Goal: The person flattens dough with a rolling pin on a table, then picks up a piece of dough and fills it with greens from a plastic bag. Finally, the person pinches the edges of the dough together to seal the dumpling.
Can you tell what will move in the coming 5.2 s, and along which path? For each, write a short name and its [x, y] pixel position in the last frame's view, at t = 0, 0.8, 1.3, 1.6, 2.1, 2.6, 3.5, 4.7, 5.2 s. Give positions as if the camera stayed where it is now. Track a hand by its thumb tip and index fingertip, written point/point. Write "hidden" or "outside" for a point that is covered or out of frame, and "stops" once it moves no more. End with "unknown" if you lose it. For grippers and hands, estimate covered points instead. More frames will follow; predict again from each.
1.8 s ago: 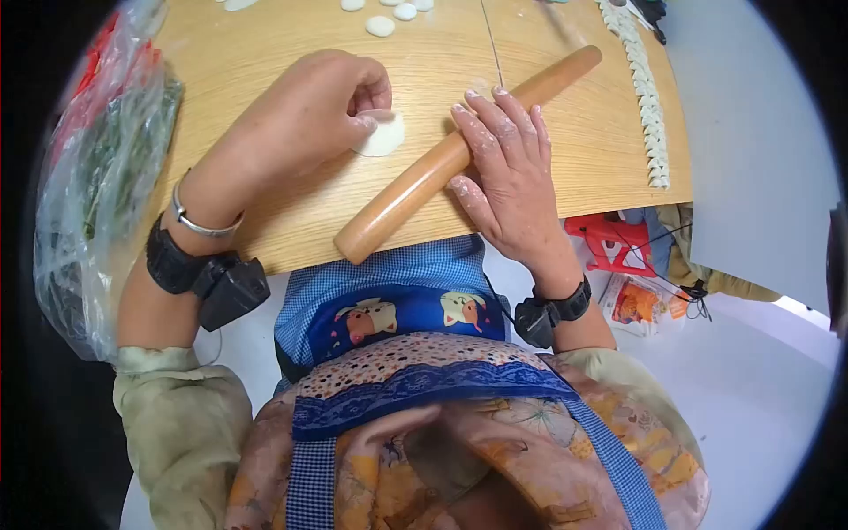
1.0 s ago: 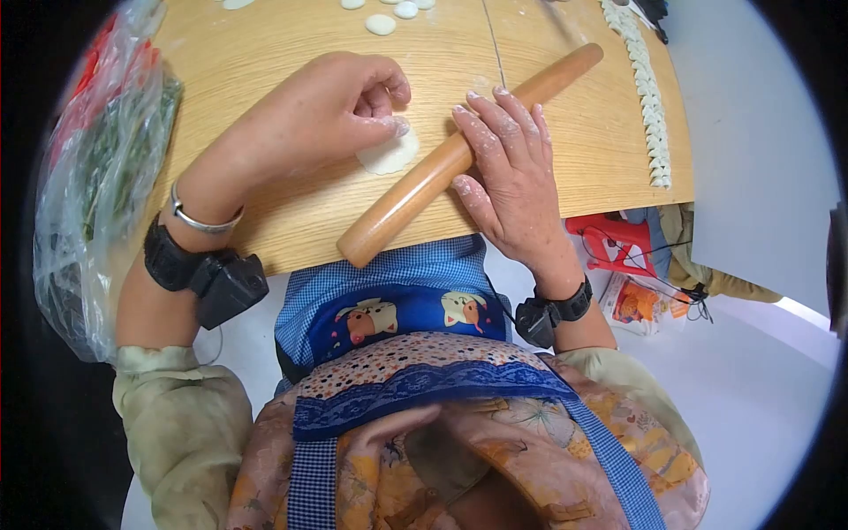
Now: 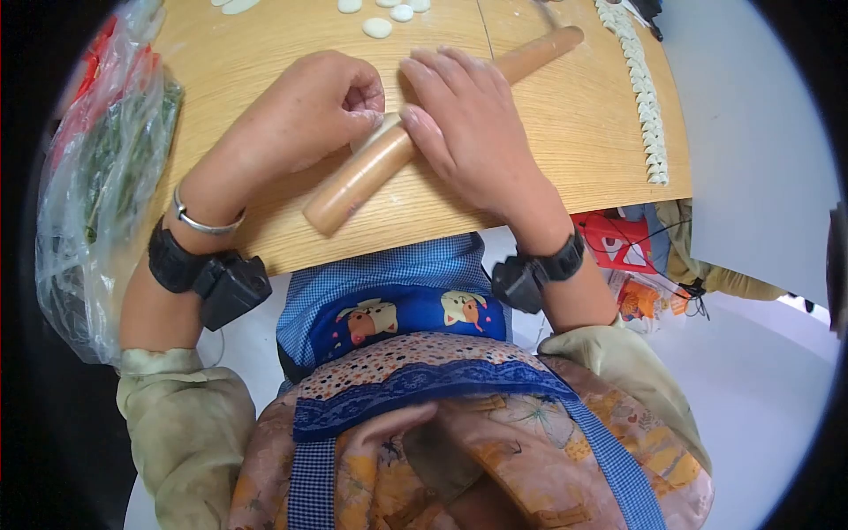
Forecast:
wooden rolling pin: [444, 115] [446, 123] [462, 144] [438, 118] [461, 144] [437, 109] [502, 128] [533, 116] [533, 117]
thin round dough wrapper: [379, 132] [382, 137] [381, 140] [375, 125] [377, 127] [374, 125] [381, 97] outside outside
left hand: [372, 112]/[362, 112] [371, 113]/[364, 114] [385, 116]/[376, 107] [371, 103]/[357, 101] [376, 100]/[358, 98] [374, 97]/[358, 97] [387, 76]/[364, 108] outside outside
right hand: [405, 113]/[412, 70] [410, 137]/[423, 74] [440, 191]/[458, 115] [392, 125]/[411, 68] [441, 182]/[454, 117] [404, 122]/[409, 69] [474, 164]/[484, 112] [494, 173]/[502, 128] [495, 174]/[505, 131]

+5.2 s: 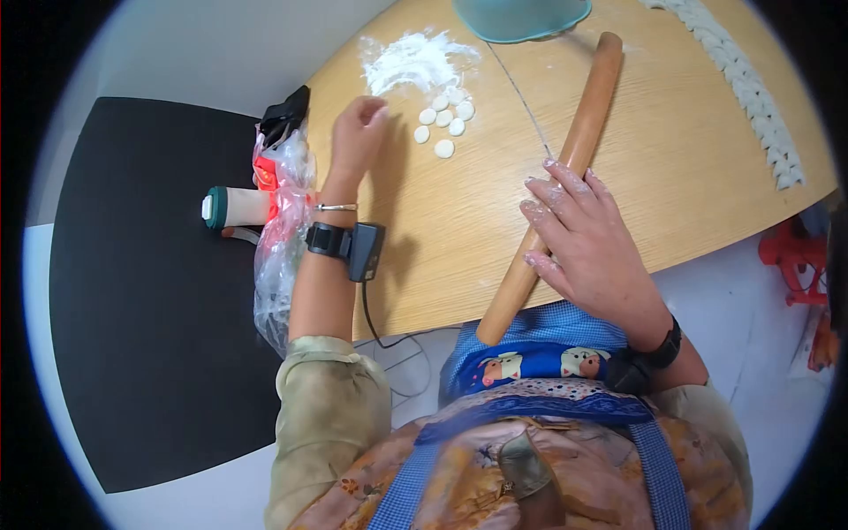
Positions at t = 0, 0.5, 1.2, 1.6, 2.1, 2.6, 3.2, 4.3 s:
wooden rolling pin: [562, 187] [564, 188] [564, 188] [563, 191] [561, 194] [539, 226] [504, 235] [516, 238]
small dough disc: [427, 117] [422, 125] [416, 138] [434, 147] [475, 220] [488, 236] [483, 217] [482, 236]
left hand: [384, 109]/[383, 103] [428, 120]/[422, 117] [414, 125]/[418, 127] [428, 134]/[431, 134] [475, 218]/[475, 209] [487, 228]/[477, 227] [476, 223]/[478, 214] [476, 222]/[472, 222]

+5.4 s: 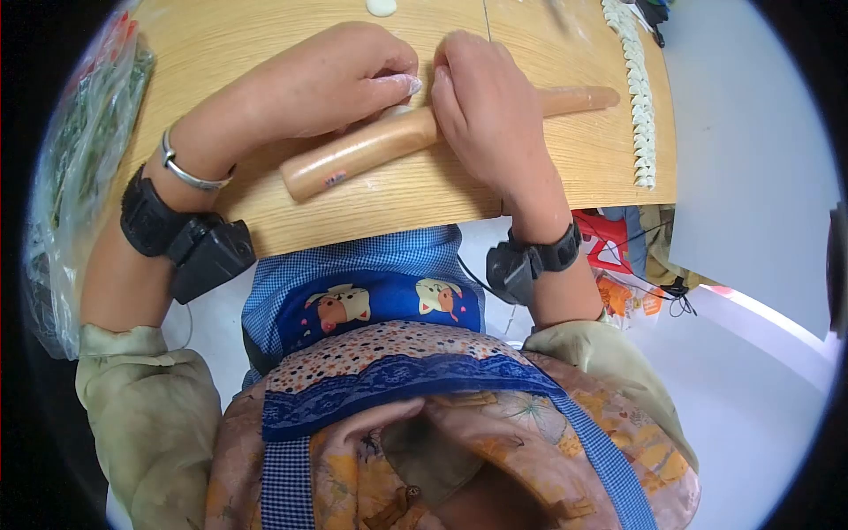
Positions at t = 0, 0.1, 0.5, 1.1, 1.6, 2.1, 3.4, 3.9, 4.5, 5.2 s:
wooden rolling pin: [450, 122] [447, 113] [461, 145] [446, 116] [496, 118] [509, 133] [499, 122] [472, 98] [494, 131] [455, 103]
small dough disc: [400, 105] [412, 88] [401, 120] [402, 115] [404, 111] [399, 114] [401, 109] [404, 113] [408, 119] [395, 107]
left hand: [412, 87]/[379, 92] [415, 82]/[387, 83] [392, 105]/[391, 98] [423, 75]/[395, 83] [392, 107]/[392, 103] [408, 107]/[415, 96] [392, 100]/[387, 94] [397, 85]/[388, 83] [401, 106]/[390, 96] [412, 77]/[383, 84]
right hand: [436, 72]/[447, 67] [429, 60]/[441, 55] [448, 130]/[462, 123] [426, 66]/[443, 61] [441, 96]/[461, 83] [448, 130]/[467, 113] [434, 119]/[458, 105] [419, 63]/[436, 51] [438, 131]/[460, 117] [424, 68]/[438, 61]

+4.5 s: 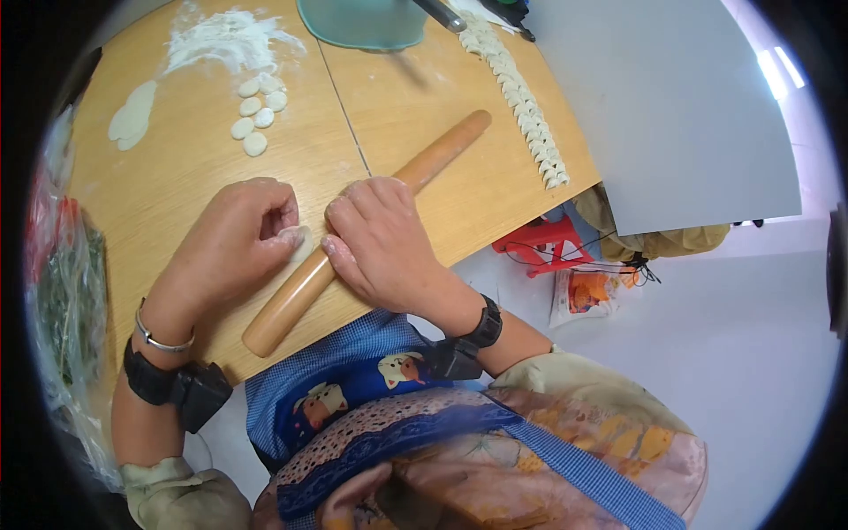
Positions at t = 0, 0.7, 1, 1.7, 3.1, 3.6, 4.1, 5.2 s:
wooden rolling pin: [371, 223] [333, 213] [350, 238] [334, 210] [366, 182] [362, 184] [369, 180] [374, 228]
small dough disc: [299, 244] [288, 236] [283, 233] hidden hidden hidden hidden [275, 253]
left hand: [291, 236]/[279, 231] [289, 209]/[273, 220] [280, 225]/[276, 218] [285, 219]/[276, 220] [296, 214]/[286, 211] [295, 215]/[290, 213] [296, 222]/[289, 215] [272, 240]/[274, 239]
right hand: [327, 243]/[340, 224] [298, 194]/[307, 183] [330, 236]/[339, 222] [289, 191]/[300, 180] [290, 195]/[293, 171] [295, 197]/[298, 179] [291, 200]/[298, 183] [327, 230]/[339, 221]

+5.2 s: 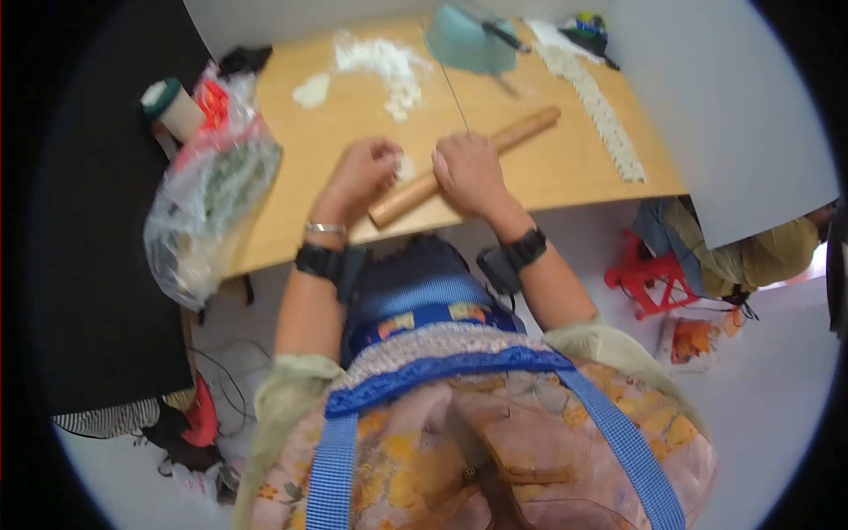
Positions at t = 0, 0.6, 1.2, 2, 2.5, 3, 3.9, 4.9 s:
wooden rolling pin: [466, 163] [451, 156] [459, 165] [445, 150] [465, 166] [453, 155] [454, 155] [466, 165]
right hand: [436, 157]/[445, 157] [415, 138]/[425, 137] [430, 161]/[442, 155] [408, 138]/[420, 136] [439, 173]/[447, 162] [419, 150]/[430, 147] [418, 151]/[429, 145] [436, 173]/[447, 164]

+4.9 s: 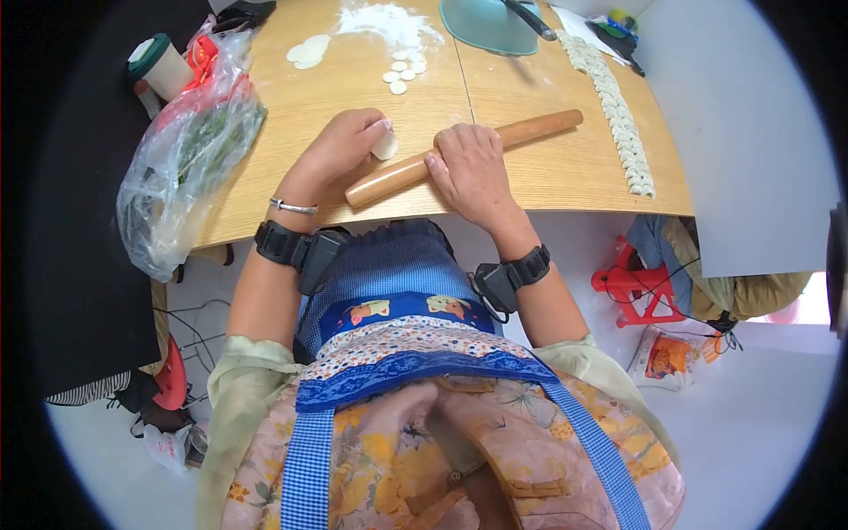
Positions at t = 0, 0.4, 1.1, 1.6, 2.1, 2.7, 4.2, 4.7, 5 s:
wooden rolling pin: [464, 152] [451, 133] [459, 145] [459, 143] [446, 124] [467, 149] stops
left hand: [388, 124]/[386, 140] [379, 110]/[375, 131] [388, 136]/[382, 136] [389, 134]/[385, 137] [384, 130]/[381, 134] [396, 138]/[393, 135] [390, 135]/[389, 137] [396, 138]/[393, 140] [396, 140]/[389, 143]
right hand: [428, 158]/[443, 148] [409, 119]/[422, 114] [426, 151]/[439, 141] [424, 150]/[437, 139] [404, 118]/[418, 109] [437, 162]/[448, 143] [437, 153]/[446, 137] stops

